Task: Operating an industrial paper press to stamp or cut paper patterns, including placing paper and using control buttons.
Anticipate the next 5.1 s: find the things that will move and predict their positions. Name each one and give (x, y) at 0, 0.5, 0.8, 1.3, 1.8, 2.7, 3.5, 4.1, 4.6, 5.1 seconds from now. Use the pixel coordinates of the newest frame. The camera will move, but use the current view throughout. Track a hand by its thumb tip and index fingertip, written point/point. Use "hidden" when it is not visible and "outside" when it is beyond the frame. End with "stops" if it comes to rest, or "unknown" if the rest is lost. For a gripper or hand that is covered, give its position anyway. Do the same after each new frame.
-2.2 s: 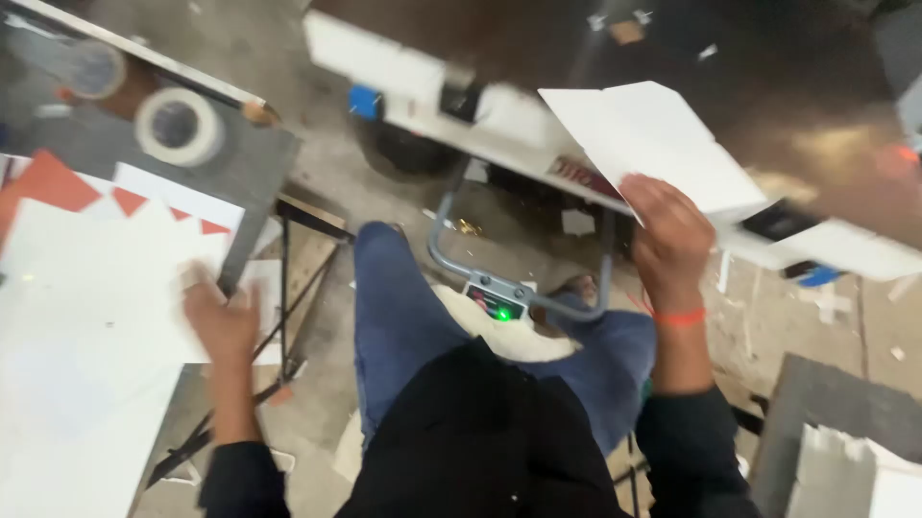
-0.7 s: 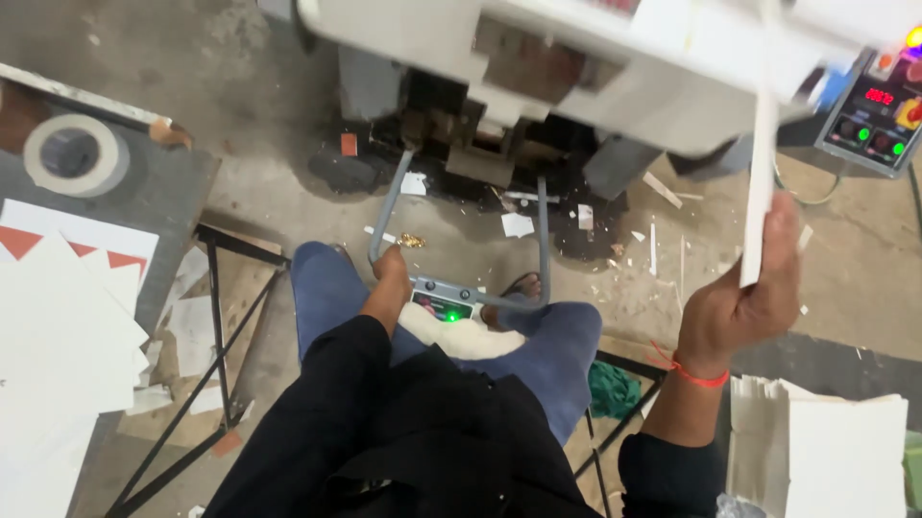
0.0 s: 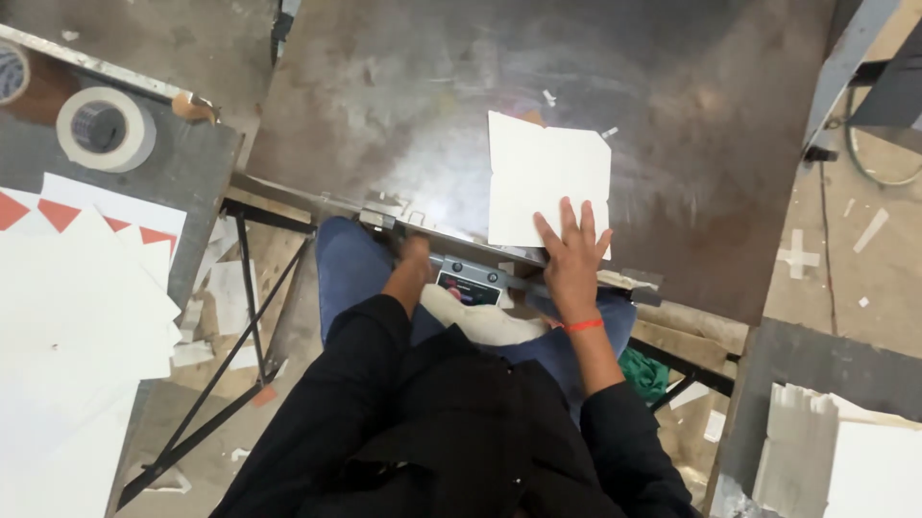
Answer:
white die-cut paper sheet: (549, 184) (533, 175) (535, 171) (536, 169) (535, 170) (521, 162) (525, 161) (530, 154) stops
left hand: (433, 270)/(419, 246) (472, 288)/(461, 266) (472, 291)/(462, 271) (471, 310)/(465, 268) (470, 308)/(464, 271) (512, 223)/(522, 233) (473, 281)/(464, 281) (455, 300)/(460, 263) stops
right hand: (564, 248)/(537, 217) (564, 227)/(534, 207) (574, 218)/(541, 198) (577, 213)/(543, 192) (579, 211)/(544, 190) (566, 213)/(554, 176) (538, 232)/(525, 212) (537, 225)/(530, 201) stops

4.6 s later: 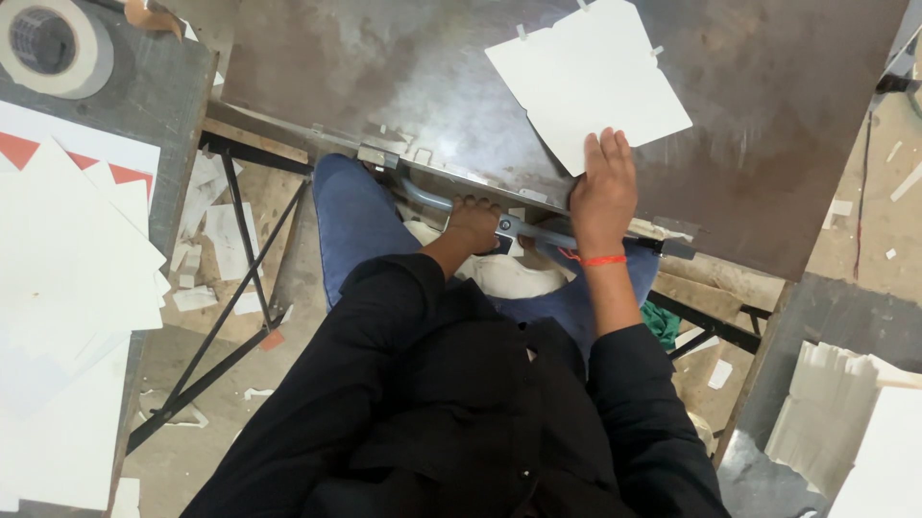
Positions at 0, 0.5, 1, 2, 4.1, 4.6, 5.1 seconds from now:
white die-cut paper sheet: (589, 81) (586, 80) (585, 76) (594, 94) (629, 117) (629, 117) (626, 126)
left hand: (495, 246)/(494, 212) (489, 245)/(496, 208) (489, 247)/(497, 207) (657, 321)/(658, 313) (813, 226)/(785, 215) (778, 243)/(770, 235) (522, 263)/(528, 240)
right hand: (596, 170)/(594, 137) (595, 167)/(591, 136) (588, 167)/(587, 132) (743, 128)/(727, 100) unknown

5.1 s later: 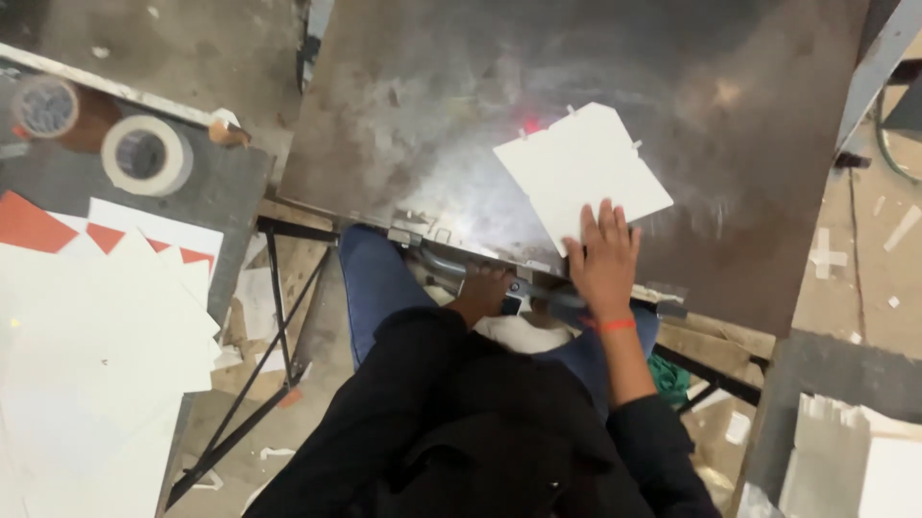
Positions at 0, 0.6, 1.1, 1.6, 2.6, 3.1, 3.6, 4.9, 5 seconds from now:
white die-cut paper sheet: (582, 176) (573, 171) (694, 79) hidden hidden (558, 181) (437, 248) (132, 337) (132, 337)
white die-cut paper sheet: (896, 478) (896, 478) (896, 478) outside (909, 503) (706, 215) (572, 188) (562, 179) (561, 180)
left hand: (507, 301)/(512, 278) (515, 298)/(512, 271) (485, 289)/(485, 286) (501, 289)/(499, 291) (502, 325)/(505, 310) (568, 264)/(574, 227) (412, 289)/(434, 264) (360, 315)/(357, 297) (417, 327)/(418, 302)
right hand: (566, 240)/(586, 208) (554, 196)/(566, 161) (585, 234)/(586, 222) outside (878, 500)/(875, 509) (669, 301)/(672, 263) (564, 247)/(547, 227) (556, 254)/(550, 210) (559, 258)/(551, 209)

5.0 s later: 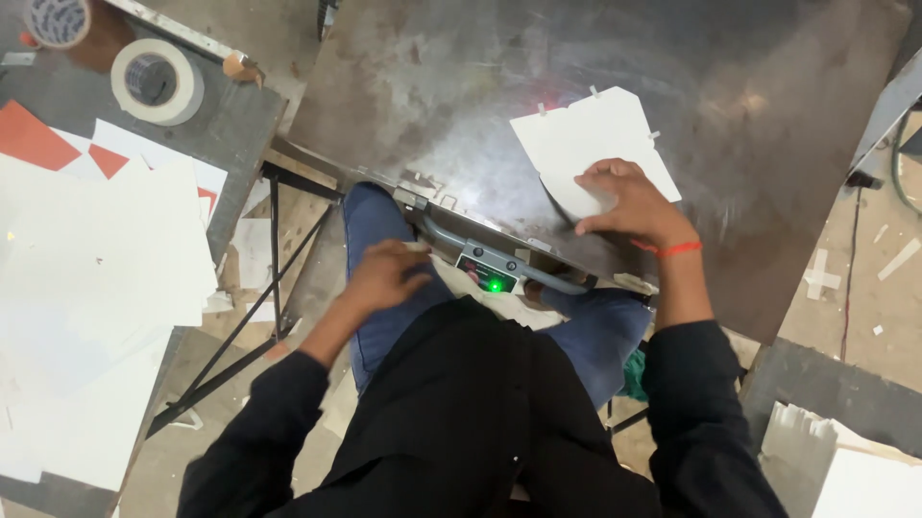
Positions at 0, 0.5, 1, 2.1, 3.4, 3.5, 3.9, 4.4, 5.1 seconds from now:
white die-cut paper sheet: (594, 154) (625, 116) hidden hidden (124, 206) (97, 234) (102, 256) stops
white die-cut paper sheet: (876, 482) (876, 482) (876, 482) outside (584, 158) (585, 158) (582, 157) (582, 168) (603, 137)
left hand: (425, 280)/(429, 256) (482, 267)/(477, 258) (487, 285)/(482, 273) (494, 300)/(501, 287) (168, 247)/(145, 228) (164, 267)/(132, 252) (242, 271)/(190, 247) (425, 286)/(423, 265) (465, 287)/(461, 275)
right hand: (580, 230)/(580, 181) (622, 142)/(614, 132) (696, 358)/(696, 347) outside (596, 224)/(567, 195) (595, 224)/(566, 195) (591, 222)/(563, 191) (560, 249)/(561, 191) (608, 151)/(589, 138)

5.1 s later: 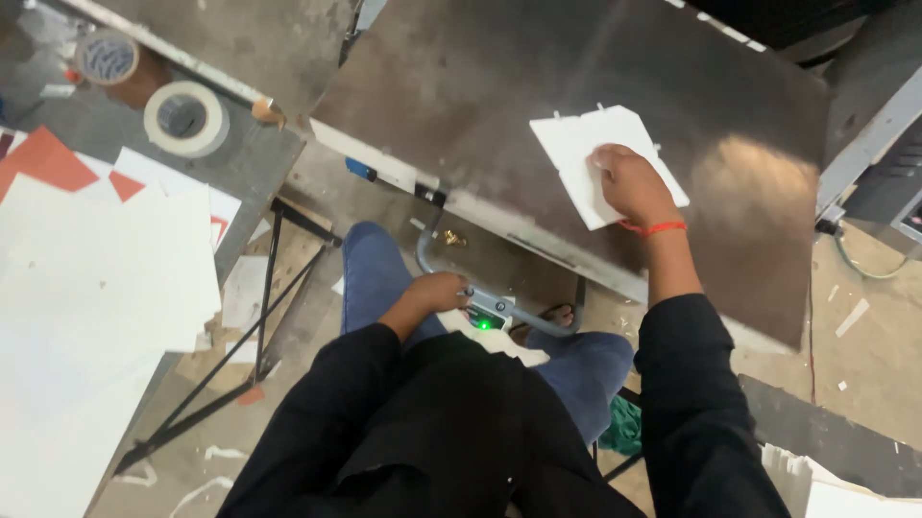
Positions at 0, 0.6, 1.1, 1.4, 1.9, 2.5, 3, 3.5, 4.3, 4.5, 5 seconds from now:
white die-cut paper sheet: (605, 161) hidden hidden hidden (659, 129) (482, 263) (99, 257) (118, 277) stops
white die-cut paper sheet: outside outside outside outside (892, 445) (579, 208) (578, 195) (582, 201) (588, 213) (608, 200) hidden
left hand: (470, 305)/(465, 294) (470, 289)/(463, 289) (481, 272)/(468, 264) (474, 287)/(464, 276) (571, 333)/(587, 323) (443, 289)/(466, 273) (154, 308)/(124, 283) (270, 300)/(237, 270) (469, 293)/(473, 296) (475, 294)/(471, 295) (469, 297)/(463, 295)
right hand: (610, 173)/(592, 162) (779, 475)/(777, 468) outside outside (834, 487)/(859, 464) (571, 272)/(551, 243) (579, 257)/(556, 232) (549, 272)/(554, 224) (566, 196)/(578, 197) (567, 189)/(592, 183) (609, 395)/(610, 383)

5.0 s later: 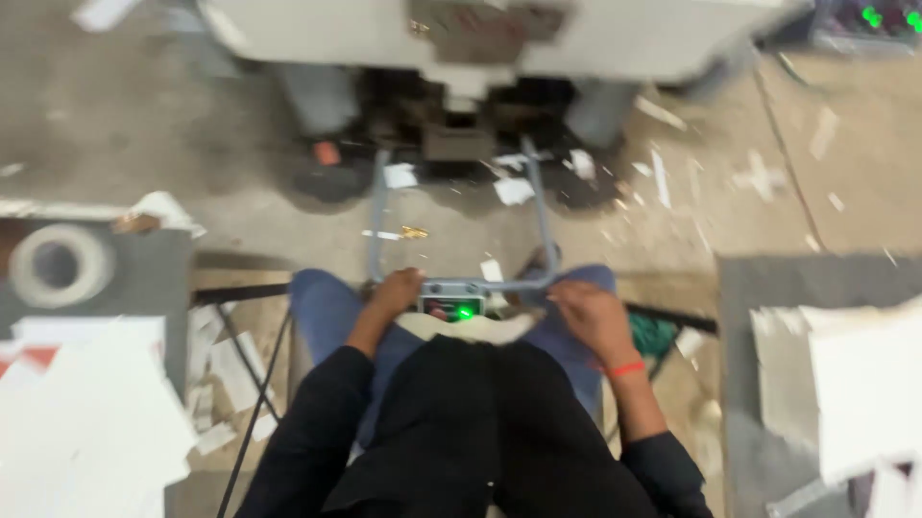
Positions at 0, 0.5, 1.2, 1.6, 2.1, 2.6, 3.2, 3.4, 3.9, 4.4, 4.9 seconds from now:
left hand: (423, 277)/(420, 278) (433, 289)/(410, 285) (427, 285)/(410, 293) (417, 267)/(400, 278) (520, 304)/(524, 299) (639, 204)/(617, 205) (650, 202)/(629, 199) (631, 233)/(615, 243) (435, 263)/(426, 259) (444, 272)/(433, 273) (646, 130)/(633, 141)
right hand: (562, 300)/(557, 290) (810, 332)/(819, 333) (765, 358)/(791, 365) (760, 352)/(788, 356) (791, 299)/(818, 308) (792, 51)/(780, 57) (785, 9)/(776, 14) (801, 24)/(782, 37) (611, 279)/(600, 279) (587, 280)/(580, 277) (740, 45)/(731, 52)

